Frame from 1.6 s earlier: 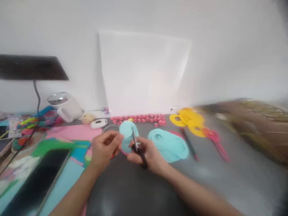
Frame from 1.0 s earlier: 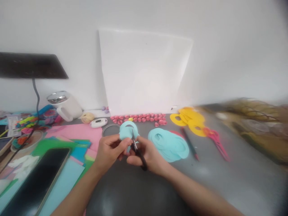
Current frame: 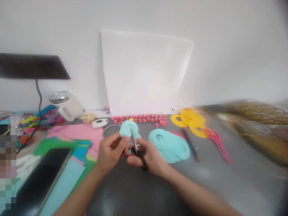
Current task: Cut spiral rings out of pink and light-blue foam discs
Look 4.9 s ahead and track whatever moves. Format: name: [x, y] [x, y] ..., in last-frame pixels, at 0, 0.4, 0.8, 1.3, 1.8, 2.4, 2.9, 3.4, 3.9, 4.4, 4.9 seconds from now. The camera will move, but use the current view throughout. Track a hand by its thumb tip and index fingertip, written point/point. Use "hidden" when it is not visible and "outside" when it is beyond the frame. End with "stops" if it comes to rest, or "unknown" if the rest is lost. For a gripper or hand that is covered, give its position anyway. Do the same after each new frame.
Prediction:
black-handled scissors: [137, 151] [137, 151] [137, 151] [137, 151] [137, 151] [137, 150] [137, 151] [138, 150] [149, 137] stops
light-blue foam spiral: [129, 130] [129, 131] [130, 130] [129, 130] [129, 131] [129, 131] [129, 131] [130, 131] [127, 140] stops
left hand: [128, 138]/[124, 149] [129, 139]/[126, 151] [126, 137]/[122, 149] [122, 134]/[121, 143] [129, 139]/[124, 153] [126, 137]/[123, 147] [123, 135]/[123, 142] [127, 137]/[123, 148] [132, 163]/[129, 165] [126, 148]/[127, 136] [117, 143]/[126, 135]
right hand: [125, 166]/[130, 152] [127, 168]/[132, 150] [126, 166]/[131, 150] [126, 163]/[131, 151] [127, 169]/[132, 150] [127, 167]/[131, 151] [125, 165]/[131, 154] [126, 159]/[132, 150] [138, 135]/[143, 131] [141, 132]/[146, 127] [142, 134]/[145, 128]

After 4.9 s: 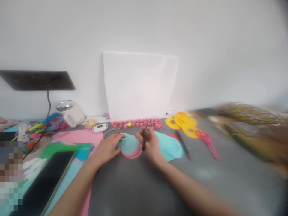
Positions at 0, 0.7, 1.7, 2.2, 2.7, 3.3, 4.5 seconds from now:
black-handled scissors: [144, 138] [133, 174] [143, 137] [140, 140] [144, 138] [144, 138] [134, 149]
light-blue foam spiral: [126, 142] [122, 138] hidden hidden hidden hidden [150, 137]
light-blue foam disc: hidden [131, 143] [131, 143] [130, 142] [127, 142] [128, 137] [120, 131]
left hand: [117, 145]/[125, 138] [120, 146]/[126, 135] [131, 153]/[132, 140] [130, 153]/[131, 139] [131, 150]/[129, 145] [126, 137]/[124, 137] [121, 134]/[119, 140]
right hand: [138, 135]/[141, 130] [122, 179]/[125, 171] [140, 138]/[139, 132] [138, 142]/[135, 134] [136, 136]/[138, 131] [134, 138]/[138, 130] [123, 156]/[126, 148]

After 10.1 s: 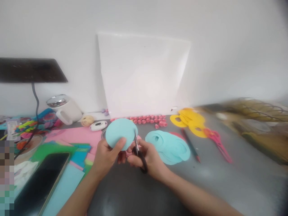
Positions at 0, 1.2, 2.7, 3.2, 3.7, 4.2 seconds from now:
left hand: [126, 139]/[124, 153] [127, 143]/[120, 155] [127, 142]/[119, 156] [127, 144]/[118, 156] [126, 143]/[115, 155] [125, 141]/[115, 154]
right hand: [126, 161]/[133, 153] [126, 163]/[132, 149] [125, 161]/[133, 147] [125, 165]/[133, 142] [126, 158]/[133, 144] [127, 158]/[132, 145]

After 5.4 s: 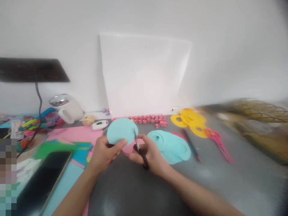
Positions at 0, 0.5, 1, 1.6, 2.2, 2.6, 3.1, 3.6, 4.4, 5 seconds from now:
left hand: [125, 140]/[115, 154] [127, 142]/[117, 154] [127, 141]/[116, 152] [124, 139]/[116, 150] [128, 142]/[116, 154] [125, 140]/[115, 149] [128, 142]/[119, 153] [127, 142]/[118, 151] [127, 142]/[118, 152] [125, 139]/[117, 148]

